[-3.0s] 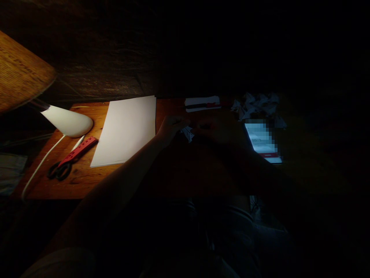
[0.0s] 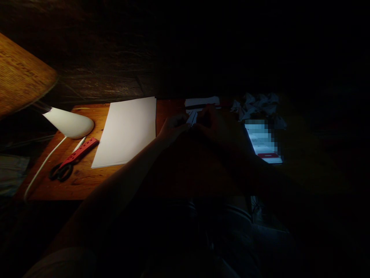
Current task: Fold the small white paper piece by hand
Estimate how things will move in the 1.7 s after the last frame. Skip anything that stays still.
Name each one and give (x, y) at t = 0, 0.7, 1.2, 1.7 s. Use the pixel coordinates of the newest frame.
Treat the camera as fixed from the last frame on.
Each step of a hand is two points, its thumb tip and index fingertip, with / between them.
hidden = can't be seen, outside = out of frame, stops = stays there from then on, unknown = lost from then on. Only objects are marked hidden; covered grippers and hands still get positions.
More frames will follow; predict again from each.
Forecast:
right hand: (193, 125)/(199, 119) (195, 125)/(192, 118) (194, 125)/(190, 120) (195, 125)/(196, 124)

